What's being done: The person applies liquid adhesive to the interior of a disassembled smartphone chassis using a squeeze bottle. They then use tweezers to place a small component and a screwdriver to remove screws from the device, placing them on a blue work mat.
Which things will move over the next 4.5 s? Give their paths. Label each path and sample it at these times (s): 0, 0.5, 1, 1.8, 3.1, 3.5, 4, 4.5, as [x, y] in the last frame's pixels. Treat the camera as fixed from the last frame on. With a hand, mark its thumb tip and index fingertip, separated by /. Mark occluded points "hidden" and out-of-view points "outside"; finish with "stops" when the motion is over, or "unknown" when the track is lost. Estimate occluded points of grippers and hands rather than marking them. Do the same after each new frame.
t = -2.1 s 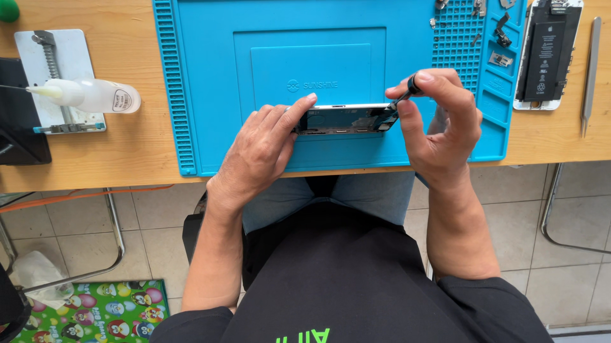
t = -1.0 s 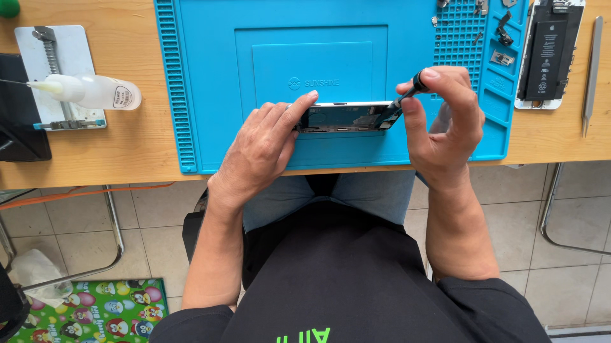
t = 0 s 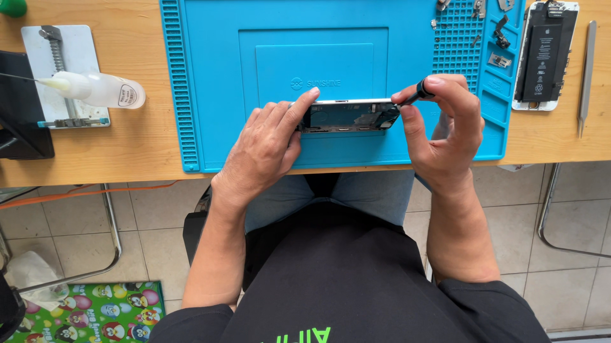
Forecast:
open smartphone chassis: [347, 115] [339, 105] [339, 105] [339, 105] [348, 117] stops
precision screwdriver with black cap: [405, 101] [427, 96] [431, 90] [427, 101] [393, 102] [392, 106] [389, 108] [390, 102]
left hand: [291, 128]/[312, 91] [309, 129]/[312, 95] [337, 121]/[330, 123] [311, 86]/[311, 53] [314, 131]/[316, 102] stops
right hand: [405, 103]/[427, 87] [447, 85]/[493, 59] [452, 82]/[500, 59] [435, 103]/[468, 88] [391, 108]/[418, 81] [389, 103]/[408, 96] [384, 106]/[400, 98] [380, 106]/[402, 88]

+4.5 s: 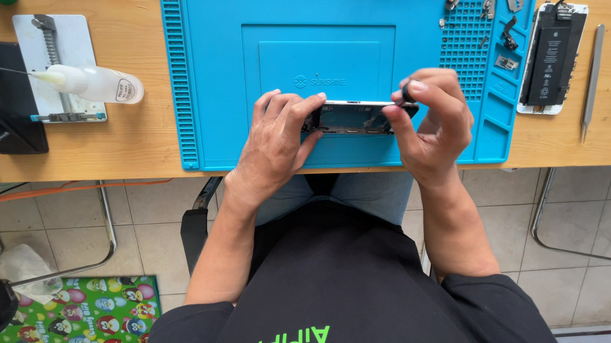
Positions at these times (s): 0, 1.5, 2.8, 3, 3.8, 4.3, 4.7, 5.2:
precision screwdriver with black cap: [397, 103] [397, 102] [453, 72] [491, 79] [576, 95] outside outside [604, 139]
left hand: [319, 128]/[321, 100] [318, 129]/[320, 97] [313, 73]/[307, 79] [314, 64]/[311, 76] [430, 100]/[430, 102] [473, 91]/[492, 103] [475, 98]/[487, 106] [425, 102]/[427, 67]
right hand: [387, 106]/[411, 89] [404, 100]/[419, 79] [461, 69]/[535, 50] [502, 76]/[580, 65] [593, 99]/outside outside outside [610, 138]/outside

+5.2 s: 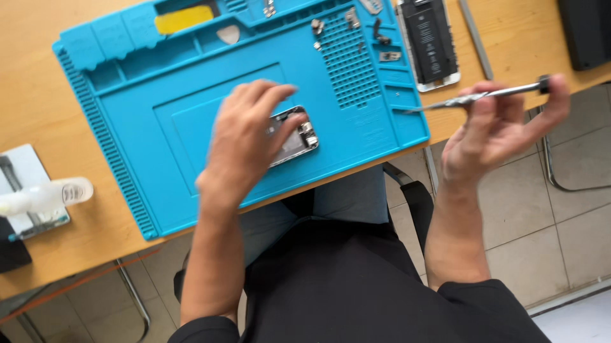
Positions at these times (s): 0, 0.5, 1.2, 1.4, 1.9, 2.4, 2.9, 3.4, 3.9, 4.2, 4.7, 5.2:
open smartphone chassis: [284, 137] [272, 146] [270, 144] [269, 144] [266, 144] [266, 144] [266, 144] [266, 144] [268, 147] [274, 151] stops
precision screwdriver with black cap: [479, 97] [359, 130] [330, 153] [339, 151] [478, 96] [473, 95] [490, 98] [487, 98] [380, 107] [289, 141] [280, 136] [279, 137]
left hand: [307, 121]/[296, 93] [259, 174]/[224, 140] [261, 170]/[223, 134] [260, 170]/[223, 133] [303, 166]/[289, 144] [406, 140]/[405, 103] [403, 136]/[387, 99] [405, 140]/[403, 110] [257, 177]/[217, 138] [253, 174]/[223, 153] [250, 170]/[224, 151] [250, 170]/[224, 152]
right hand: [484, 94]/[546, 85] [353, 133]/[386, 117] [327, 156]/[360, 157] [335, 152]/[374, 153] [480, 99]/[553, 118] [470, 94]/[537, 96] [491, 97]/[560, 104] [489, 97]/[558, 102] [381, 104]/[435, 85] [291, 146]/[300, 122] [283, 139]/[288, 110] [283, 140]/[288, 110]

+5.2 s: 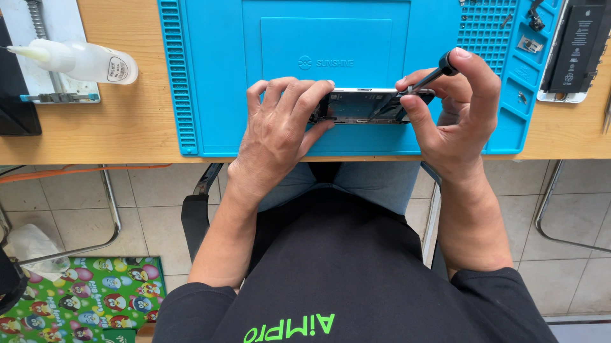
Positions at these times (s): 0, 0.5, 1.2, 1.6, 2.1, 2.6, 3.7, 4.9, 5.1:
precision screwdriver with black cap: [411, 91] [408, 92] [410, 89] [401, 97] [403, 92] [402, 89] [399, 91] [388, 95] [391, 95]
left hand: [332, 116]/[327, 84] [331, 117]/[327, 82] [332, 118]/[327, 82] [334, 118]/[329, 88] [334, 118]/[329, 89] [332, 119]/[328, 87] [331, 119]/[327, 87] [334, 118]/[324, 107] [330, 113]/[322, 109]
right hand: [405, 95]/[453, 61] [409, 85]/[443, 62] [415, 81]/[447, 58] [395, 90]/[425, 78] [407, 88]/[428, 69] [407, 81]/[428, 63] [404, 87]/[427, 63] [398, 96]/[443, 72] [403, 94]/[447, 71]

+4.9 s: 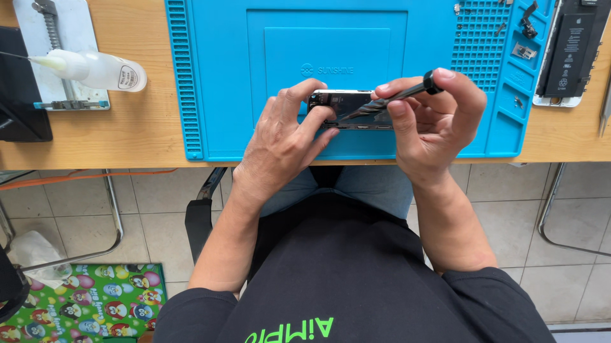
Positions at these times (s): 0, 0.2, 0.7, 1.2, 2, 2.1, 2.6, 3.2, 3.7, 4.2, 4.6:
precision screwdriver with black cap: [387, 101] [390, 101] [393, 92] [392, 92] [381, 94] [380, 91] [379, 87] [379, 83] [380, 82] [381, 81] [400, 82]
left hand: [335, 123]/[325, 113] [331, 119]/[323, 115] [327, 115]/[323, 114] [326, 115]/[322, 115] [324, 112]/[323, 116] [325, 112]/[323, 117] [324, 112]/[322, 117] [324, 111]/[322, 118] [325, 111]/[321, 118] [323, 110]/[320, 119] [333, 119]/[325, 119]
right hand: [396, 102]/[438, 79] [401, 100]/[442, 78] [395, 88]/[423, 63] [397, 88]/[424, 62] [379, 85]/[403, 57] [382, 83]/[402, 54] [383, 78]/[399, 56] [387, 73]/[400, 44] [384, 73]/[398, 41] [386, 75]/[402, 41] [409, 72]/[448, 37]

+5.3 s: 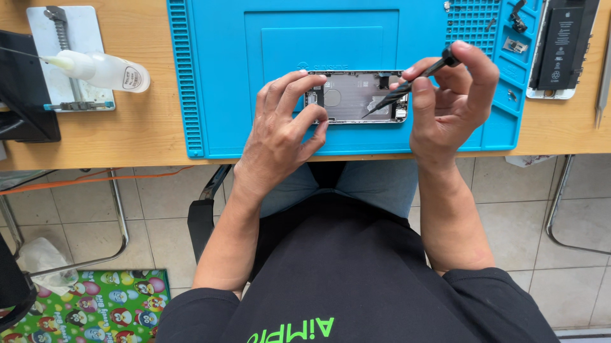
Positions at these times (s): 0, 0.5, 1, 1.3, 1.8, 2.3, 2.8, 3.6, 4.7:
precision screwdriver with black cap: [409, 86] [409, 94] [406, 113] [410, 116] [415, 129] outside outside outside outside
left hand: [325, 117]/[320, 117] [326, 117]/[324, 115] [326, 116]/[325, 115] [326, 115]/[325, 114] [339, 114]/[336, 118] [379, 94]/[386, 99] [506, 72]/[513, 79] [492, 71]/[500, 84] [364, 82]/[357, 51]
right hand: [422, 75]/[455, 52] [422, 86]/[454, 70] [417, 113]/[450, 102] [420, 119]/[454, 113] [433, 136]/[467, 145] outside outside outside outside

